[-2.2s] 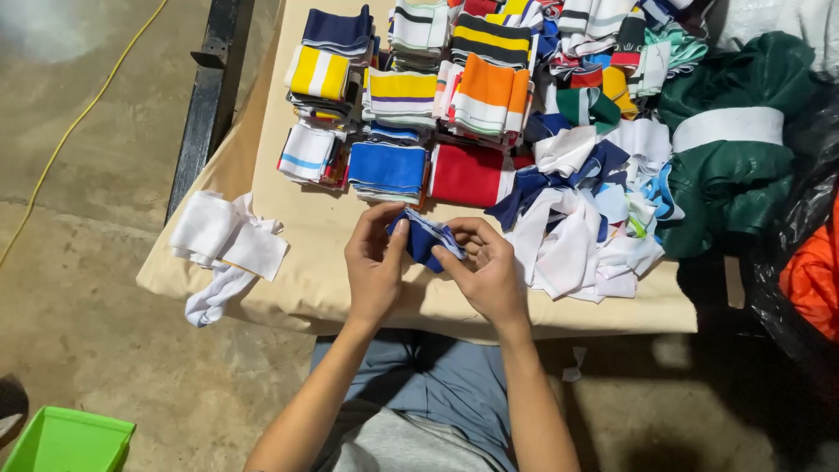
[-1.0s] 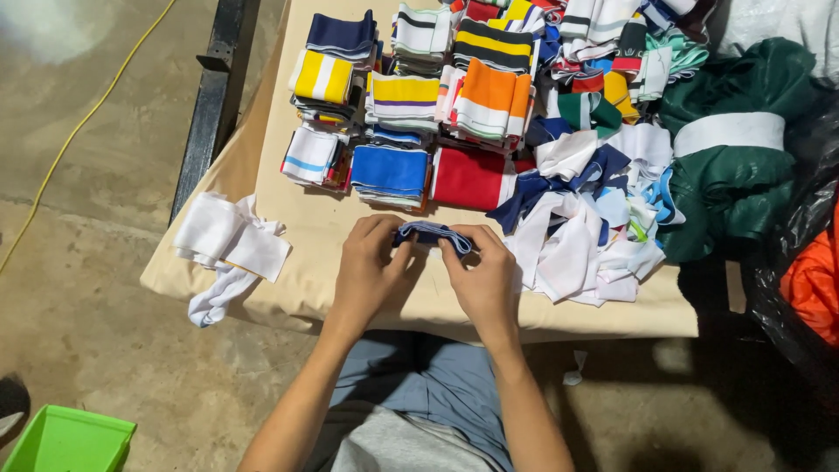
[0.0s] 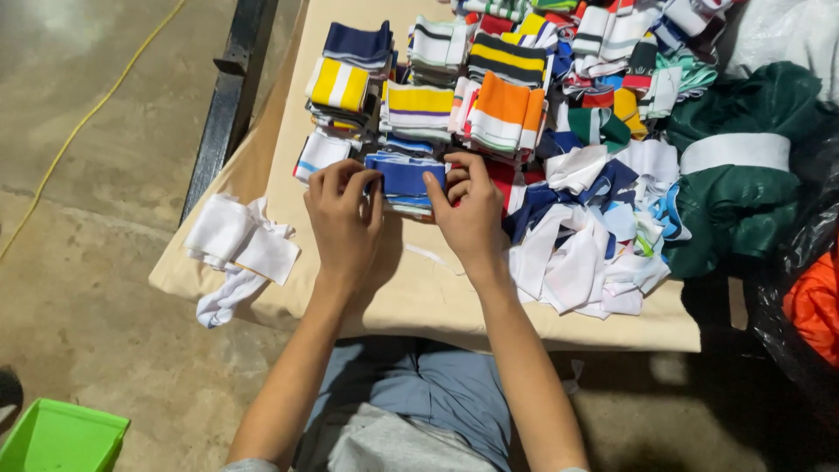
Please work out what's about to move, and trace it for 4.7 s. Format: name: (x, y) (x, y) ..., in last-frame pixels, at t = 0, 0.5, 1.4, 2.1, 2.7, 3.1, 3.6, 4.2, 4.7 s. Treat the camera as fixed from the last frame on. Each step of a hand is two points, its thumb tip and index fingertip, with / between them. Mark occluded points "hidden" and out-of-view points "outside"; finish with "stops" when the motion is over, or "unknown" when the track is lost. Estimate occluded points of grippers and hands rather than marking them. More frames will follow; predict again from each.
blue fabric strip with white end: (558, 142) (558, 142) (558, 142) (556, 145) (614, 129) (615, 129) (576, 153) (554, 192) (495, 193)
left hand: (376, 184)/(376, 178) (378, 183)/(374, 177) (407, 195)/(412, 195) (400, 192)/(410, 202) (421, 203)/(424, 205) (442, 211)/(445, 208) (555, 193)/(540, 205) (552, 211)/(561, 164) (480, 173)/(495, 191)
right hand: (430, 177)/(449, 163) (435, 179)/(437, 182) (570, 199)/(548, 207) (560, 164)/(556, 145) (640, 145)/(642, 136) (608, 139)/(608, 137) (577, 142)/(575, 136) (572, 189)/(559, 189) (570, 212)/(568, 197)

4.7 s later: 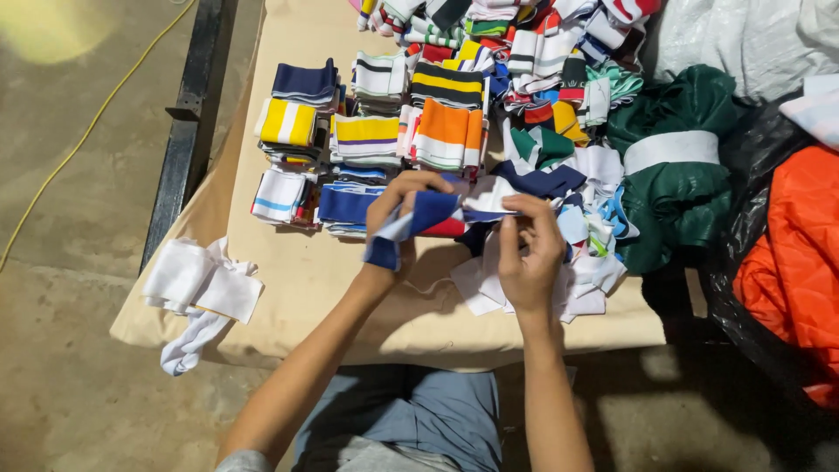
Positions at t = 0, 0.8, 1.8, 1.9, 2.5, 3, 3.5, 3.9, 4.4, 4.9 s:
blue fabric strip with white end: (426, 214) (437, 279) (413, 275) (371, 294) (371, 294) (435, 266) (463, 248) (437, 275) (410, 251) (467, 253)
plain white fabric strip: (488, 198) (488, 198) (449, 216) (369, 235) (186, 287) (230, 277) stops
crumpled white fabric with peach stripe: (485, 279) (485, 279) (485, 279) (485, 279) (485, 279) (485, 279) (502, 263) (470, 260) (462, 259) (524, 255)
left hand: (410, 196)/(430, 211) (449, 287)/(456, 270) (406, 287)/(437, 236) (361, 270)/(366, 219) (207, 322)/(155, 300) (441, 296)/(439, 258) (482, 297)/(475, 264) (474, 286)/(479, 261) (445, 264)/(449, 253) (465, 284)/(466, 256)
right hand: (509, 223)/(505, 209) (453, 261)/(445, 236) (464, 222)/(458, 228) (380, 240)/(377, 232) (204, 298)/(204, 268) (474, 267)/(504, 238) (527, 249)/(529, 236) (470, 273)/(463, 238) (459, 282)/(451, 259) (570, 262)/(561, 238)

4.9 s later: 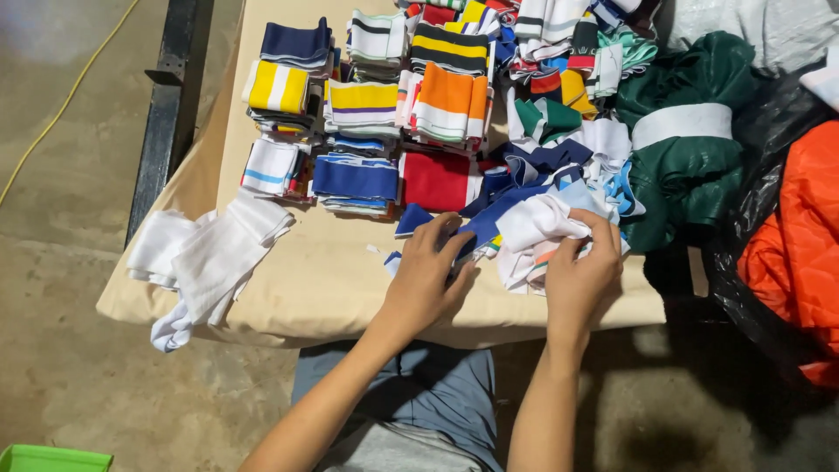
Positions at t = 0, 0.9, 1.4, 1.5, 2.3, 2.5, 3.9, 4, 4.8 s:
blue fabric strip with white end: (475, 231) (484, 250) (464, 247) (456, 242) (413, 257) (420, 251) (422, 222) (419, 220) (413, 234)
crumpled white fabric with peach stripe: (535, 233) (565, 223) stops
left hand: (472, 263)/(473, 234) (430, 298)/(440, 305) (363, 311)/(373, 322) (370, 297)/(376, 281) (430, 265)/(452, 303) (418, 250)/(455, 264) (357, 195)/(364, 172) (342, 194)/(352, 170) (378, 221)/(400, 195)
right hand: (580, 241)/(571, 216) (558, 197)/(538, 196) (580, 170)/(569, 173) (553, 170)/(544, 162) (470, 212)/(459, 210) (444, 229)/(435, 225) (488, 245)/(487, 243) (494, 243)/(493, 240) (447, 270)/(446, 273)

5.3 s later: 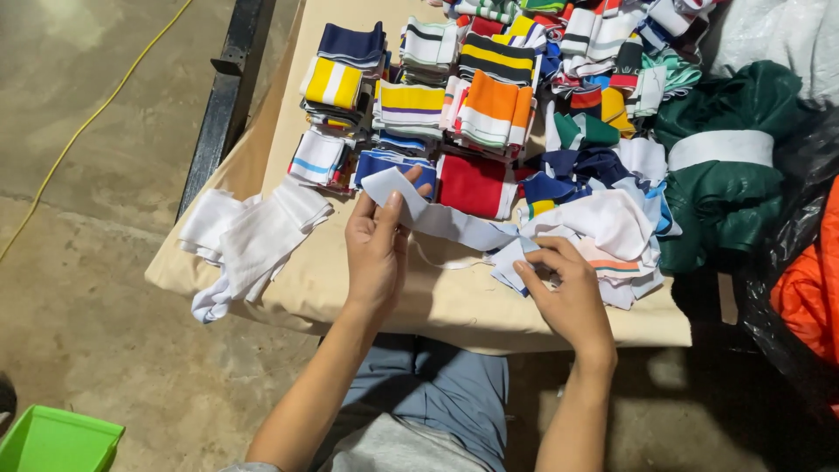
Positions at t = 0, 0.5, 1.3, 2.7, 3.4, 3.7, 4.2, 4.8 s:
blue fabric strip with white end: (452, 226) (472, 236) (472, 242) (473, 240) (446, 238) (446, 236) (435, 232) (439, 227)
left hand: (400, 195)/(399, 172) (453, 242)/(438, 200) (456, 243)/(435, 183) (460, 233)/(476, 202) (356, 188)/(374, 171) (311, 181)/(321, 168) (275, 181)/(277, 168) (262, 188)/(263, 178)
right hand: (518, 261)/(524, 261) (474, 250)/(471, 256) (475, 234)/(473, 240) (461, 242)/(460, 254) (474, 263)/(485, 273) (547, 257)/(562, 289) (590, 249)/(589, 289) (603, 244)/(622, 234)

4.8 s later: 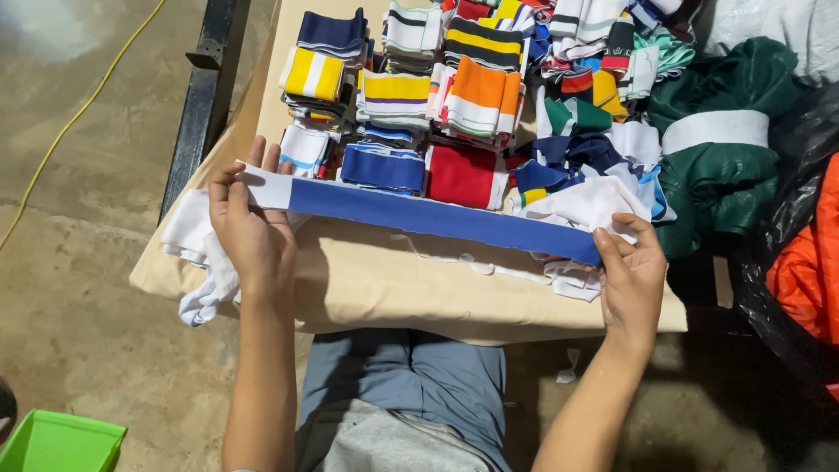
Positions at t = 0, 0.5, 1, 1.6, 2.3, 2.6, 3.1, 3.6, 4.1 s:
blue fabric strip with white end: (426, 216) (433, 232) (418, 228) (429, 229) (410, 215) (431, 227) (401, 210) (453, 240) (457, 242)
left hand: (241, 182)/(241, 172) (447, 238)/(472, 222) (466, 255)/(480, 212) (449, 256)/(473, 203) (394, 209)/(388, 166) (420, 219)/(419, 171) (340, 176)/(322, 143) (441, 235)/(455, 199) (447, 262)/(465, 204)
right hand: (594, 229)/(613, 218) (470, 241)/(481, 212) (488, 238)/(493, 201) (464, 241)/(484, 194) (533, 238)/(542, 214) (469, 244)/(475, 200) (462, 239)/(458, 255) (473, 231)/(459, 248) (466, 241)/(454, 241)

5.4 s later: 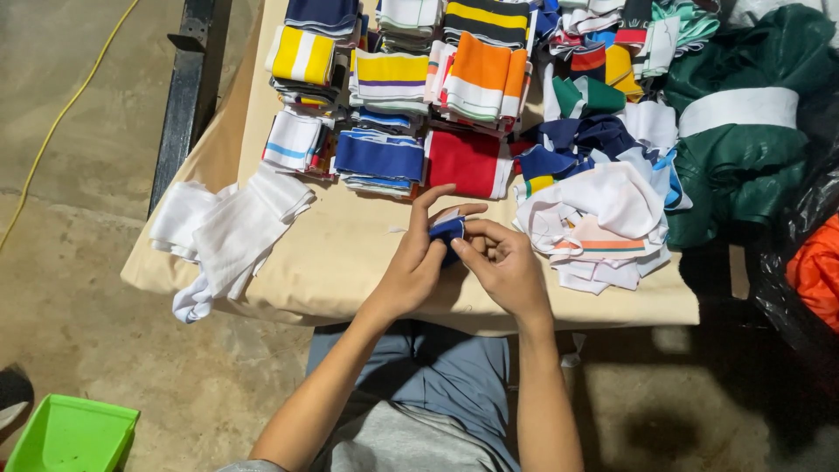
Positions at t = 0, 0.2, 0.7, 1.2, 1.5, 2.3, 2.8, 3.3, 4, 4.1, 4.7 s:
blue fabric strip with white end: (447, 235) (450, 236) (451, 233) (446, 234) (446, 232) (398, 168) (391, 158) (386, 153) (380, 150) stops
left hand: (438, 250)/(456, 186) (445, 253)/(457, 186) (448, 243)/(459, 187) (437, 232)/(445, 187) (434, 219)/(438, 182) (362, 164)/(362, 123) (352, 162)/(360, 139) (365, 164)/(369, 148) (497, 223)/(482, 225) (531, 233)/(544, 213) (567, 229)/(593, 185)
right hand: (455, 242)/(453, 234) (452, 242)/(444, 235) (461, 231)/(453, 231) (460, 248)/(473, 212) (457, 246)/(458, 227) (403, 167)/(416, 153) (386, 158)/(391, 131) (389, 180)/(386, 157) (562, 183)/(575, 173) (583, 203)/(609, 190) (597, 227)/(588, 208)

